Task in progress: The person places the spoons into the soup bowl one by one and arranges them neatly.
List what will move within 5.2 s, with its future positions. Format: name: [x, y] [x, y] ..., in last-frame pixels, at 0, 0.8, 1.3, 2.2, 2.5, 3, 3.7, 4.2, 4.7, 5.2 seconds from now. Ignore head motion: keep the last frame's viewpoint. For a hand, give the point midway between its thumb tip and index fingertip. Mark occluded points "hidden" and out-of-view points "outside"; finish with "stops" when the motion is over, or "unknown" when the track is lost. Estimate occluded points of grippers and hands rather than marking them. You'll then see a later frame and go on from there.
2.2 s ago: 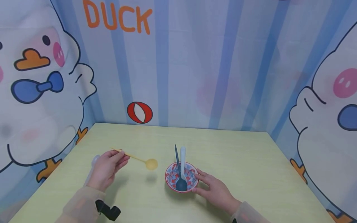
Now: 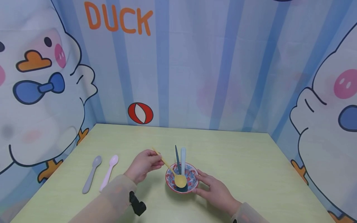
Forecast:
yellow long-handled spoon: [171, 170] [175, 174] [176, 173] [178, 173] stops
left hand: [162, 152] [169, 153] [170, 151] [174, 151] [175, 152] [171, 152] [159, 153] [149, 154] [138, 156] [128, 159]

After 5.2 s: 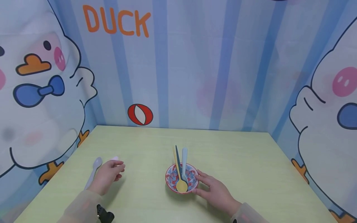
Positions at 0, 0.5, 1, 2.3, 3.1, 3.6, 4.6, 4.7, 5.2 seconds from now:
pink plastic spoon: [109, 174] [109, 174] [109, 174] [110, 174] [114, 173] [117, 174] [120, 171] stops
left hand: [128, 160] [120, 162] [114, 166] [113, 175] [115, 177] [116, 177] [118, 171] [118, 170] [119, 168]

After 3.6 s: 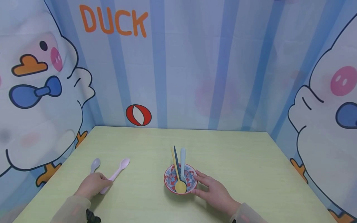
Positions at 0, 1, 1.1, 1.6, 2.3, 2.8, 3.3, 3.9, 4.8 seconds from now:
pink plastic spoon: [115, 175] [118, 172] [119, 172] [119, 171] [119, 169] [120, 167] [120, 167] [118, 167] [121, 166]
left hand: [114, 178] [116, 172] [117, 171] [117, 169] [118, 167] [118, 165] [119, 163] [116, 160] [119, 156]

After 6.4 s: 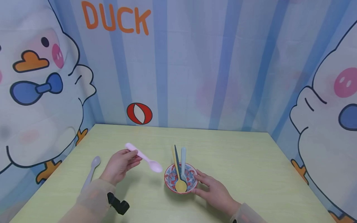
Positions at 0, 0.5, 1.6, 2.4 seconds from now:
pink plastic spoon: [143, 157] [154, 158] [168, 165] hidden
left hand: [140, 147] [151, 148] [164, 152] unknown

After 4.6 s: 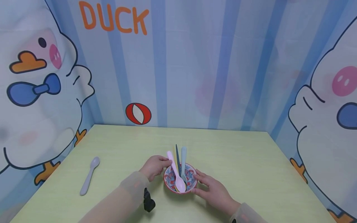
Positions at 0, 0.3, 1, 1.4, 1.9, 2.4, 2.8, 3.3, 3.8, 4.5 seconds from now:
left hand: [171, 157] [169, 156] [160, 156] [154, 157] [143, 157] [134, 157] [127, 158] [114, 158] [101, 162] [98, 173]

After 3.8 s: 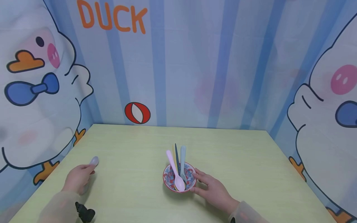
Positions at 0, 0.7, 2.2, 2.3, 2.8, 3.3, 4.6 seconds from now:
gray plastic spoon: [89, 173] [89, 173] [91, 174] [91, 173] [95, 173] [95, 172] [95, 166]
left hand: [100, 162] [97, 172] [95, 179] [95, 180] [97, 179] [97, 176] [92, 166]

